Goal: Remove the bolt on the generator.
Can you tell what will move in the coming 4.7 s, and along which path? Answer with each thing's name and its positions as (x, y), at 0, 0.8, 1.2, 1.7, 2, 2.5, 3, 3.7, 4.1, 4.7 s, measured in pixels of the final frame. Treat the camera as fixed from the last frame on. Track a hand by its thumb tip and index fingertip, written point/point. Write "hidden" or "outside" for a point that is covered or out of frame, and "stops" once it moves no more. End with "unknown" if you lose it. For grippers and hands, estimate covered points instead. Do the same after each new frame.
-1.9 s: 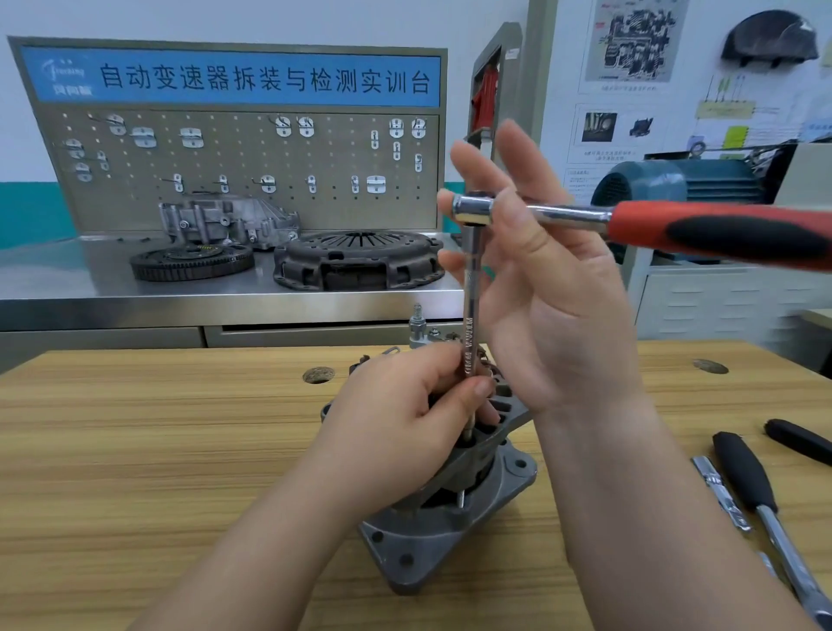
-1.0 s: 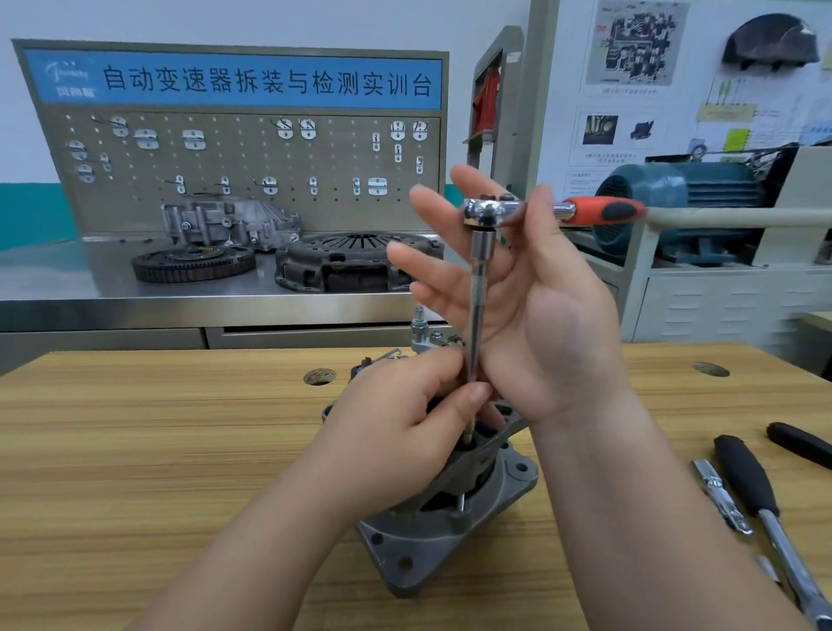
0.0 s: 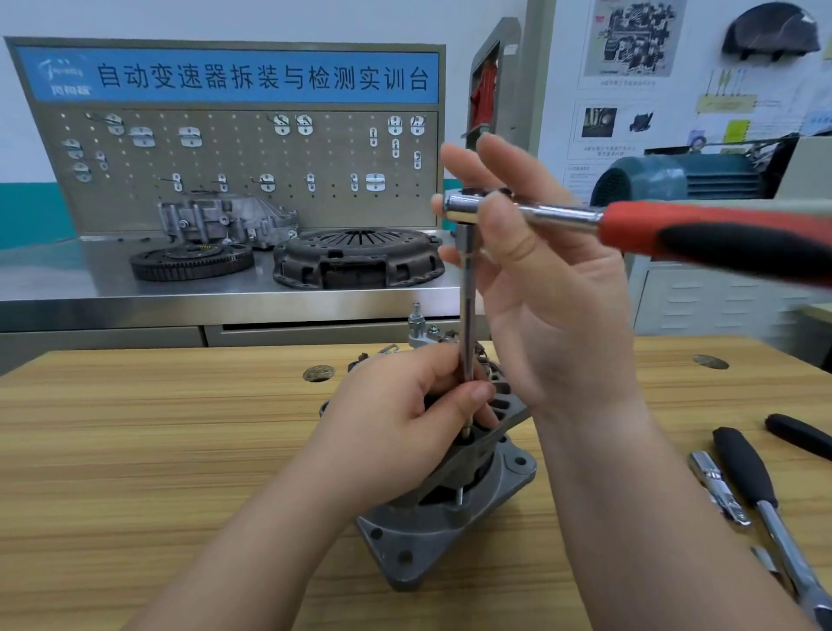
red-handled ratchet wrench with extension bar: (562, 217) (546, 200) (569, 202) (565, 205) (560, 202) (564, 198) (562, 206) (512, 204) (560, 202) (553, 196)
right hand: (472, 191)/(471, 142) (512, 177)/(462, 173) (523, 175)/(468, 144) (506, 180)/(474, 132) (506, 173)/(468, 139) (527, 177)/(454, 160) (484, 185)/(480, 155) (523, 184)/(486, 177) (496, 184)/(479, 156) (493, 182)/(474, 154)

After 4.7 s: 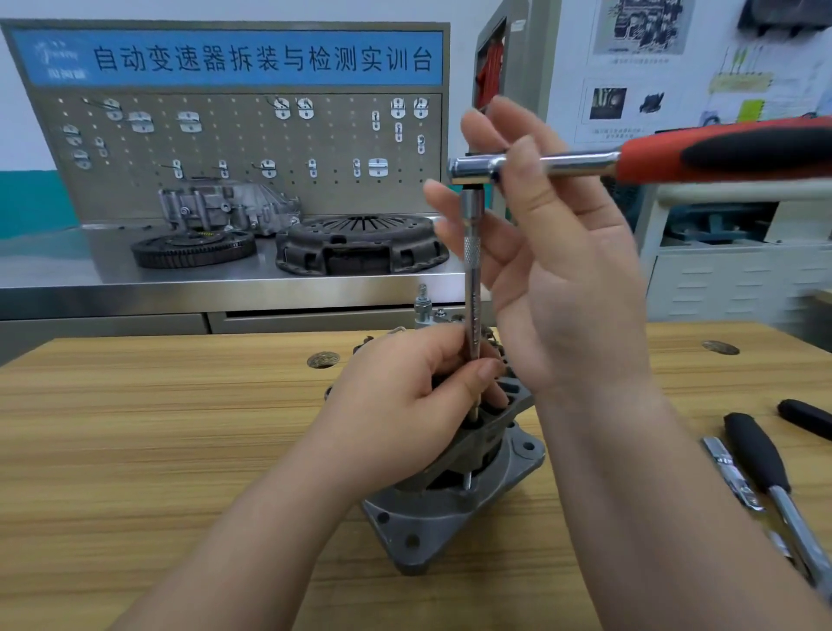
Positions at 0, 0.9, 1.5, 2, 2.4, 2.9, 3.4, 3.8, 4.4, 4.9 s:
red-handled ratchet wrench with extension bar: (572, 164) (535, 165) (542, 167) (528, 170) (583, 167) (592, 177) (576, 178) (575, 161) (540, 164) (581, 167)
right hand: (508, 150)/(488, 118) (543, 143)/(484, 124) (552, 143)/(490, 116) (554, 146)/(478, 122) (521, 144)/(501, 95) (507, 157)/(500, 102) (495, 154)/(486, 91) (529, 137)/(475, 103) (546, 141)/(473, 142) (508, 149)/(491, 98)

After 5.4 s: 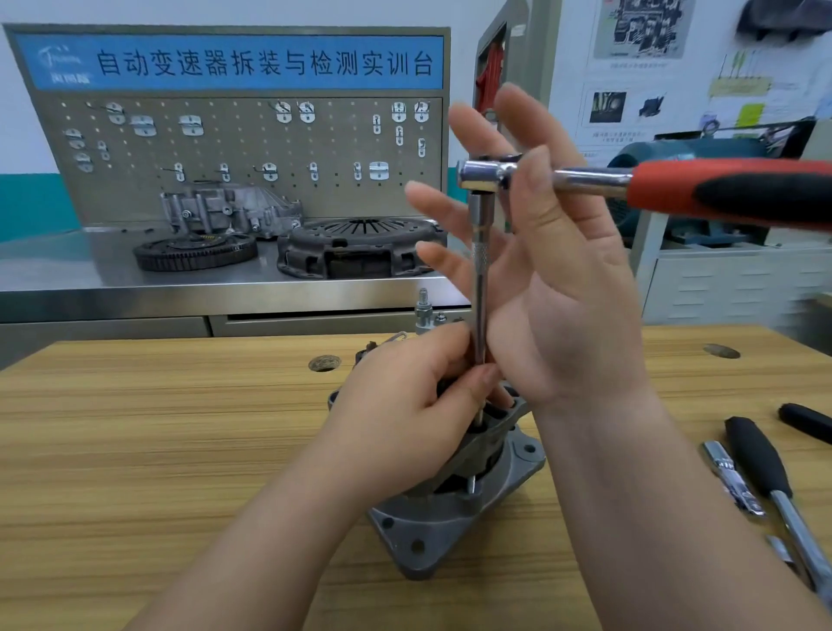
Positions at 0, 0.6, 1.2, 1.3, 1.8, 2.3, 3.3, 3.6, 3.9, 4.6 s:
red-handled ratchet wrench with extension bar: (582, 180) (595, 174) (603, 170) (599, 174) (598, 175) (595, 172) (582, 176) (572, 165) (592, 171) (588, 175)
left hand: (498, 368)/(509, 377) (503, 364)/(512, 382) (502, 358)/(510, 378) (500, 360)/(510, 385) (503, 361)/(511, 377) (503, 361)/(506, 379) (505, 353)/(509, 366) (503, 365)/(511, 383) stops
right hand: (512, 159)/(489, 108) (540, 148)/(498, 107) (548, 141)/(501, 101) (563, 147)/(486, 126) (556, 146)/(495, 114) (538, 143)/(489, 115) (511, 153)/(497, 92) (544, 144)/(470, 128) (519, 150)/(497, 87) (508, 156)/(494, 116)

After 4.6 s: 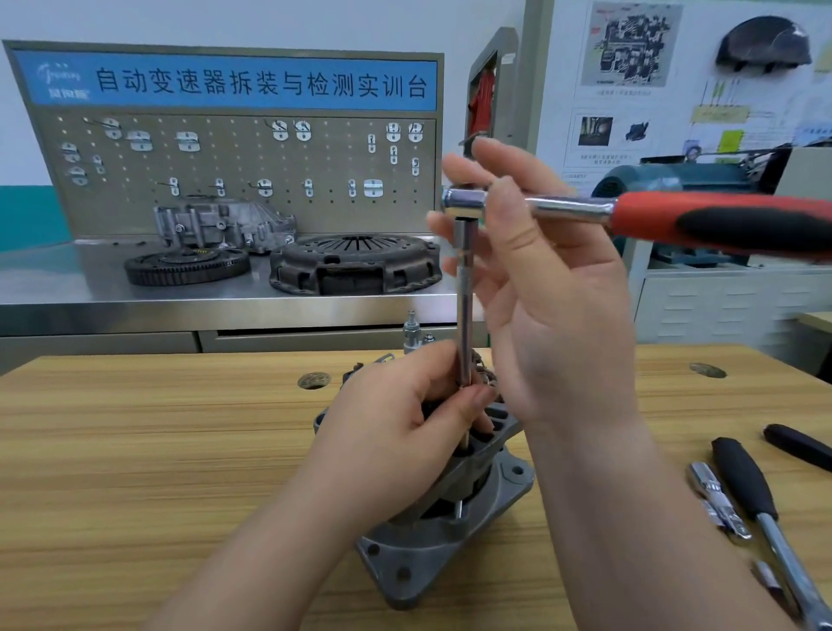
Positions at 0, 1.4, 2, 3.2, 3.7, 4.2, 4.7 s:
red-handled ratchet wrench with extension bar: (567, 208) (522, 199) (564, 198) (563, 205) (565, 205) (564, 205) (570, 202)
left hand: (488, 390)/(497, 388) (490, 388)/(495, 409) (481, 386)/(500, 391) (492, 379)/(501, 390) (485, 375)/(488, 396) (490, 378)/(488, 403) (490, 384)/(494, 407)
right hand: (489, 189)/(474, 153) (530, 179)/(457, 158) (536, 172)/(478, 145) (499, 182)/(476, 133) (495, 174)/(474, 123) (494, 179)/(470, 129) (502, 168)/(472, 119)

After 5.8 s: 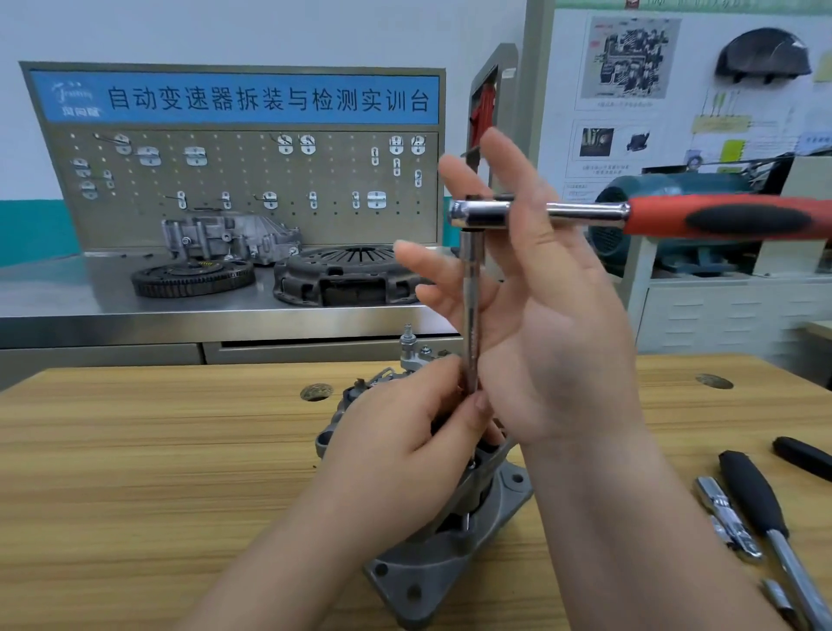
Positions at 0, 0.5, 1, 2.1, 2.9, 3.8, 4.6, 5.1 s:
red-handled ratchet wrench with extension bar: (575, 213) (567, 217) (572, 218) (566, 218) (554, 208) (566, 208) (553, 221) (559, 220)
right hand: (517, 179)/(471, 140) (505, 179)/(474, 132) (499, 190)/(476, 141) (495, 190)/(465, 141) (523, 182)/(449, 166) (540, 192)/(466, 161) (482, 202)/(476, 150) (486, 200)/(477, 152)

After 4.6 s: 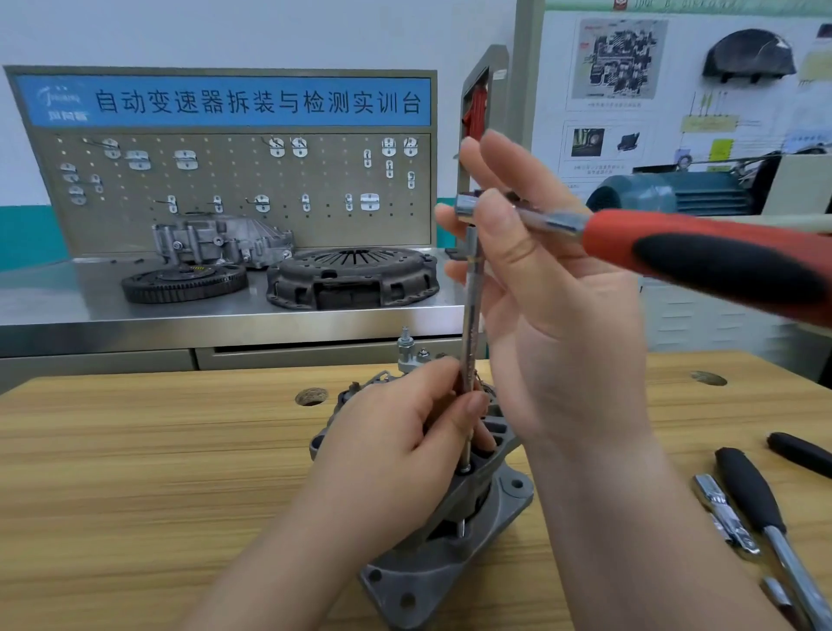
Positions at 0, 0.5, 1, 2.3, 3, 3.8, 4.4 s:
red-handled ratchet wrench with extension bar: (549, 221) (555, 221) (562, 218) (563, 209) (562, 207) (559, 206) (554, 205)
left hand: (481, 394)/(487, 413) (480, 395)/(492, 413) (483, 394)/(500, 400) (484, 392)/(500, 404) (475, 396)/(495, 401) (480, 390)/(489, 407) (483, 393)/(493, 423)
right hand: (476, 203)/(469, 150) (480, 201)/(471, 152) (486, 201)/(472, 149) (536, 189)/(459, 173) (485, 190)/(460, 153) (523, 187)/(468, 151) (535, 189)/(468, 154)

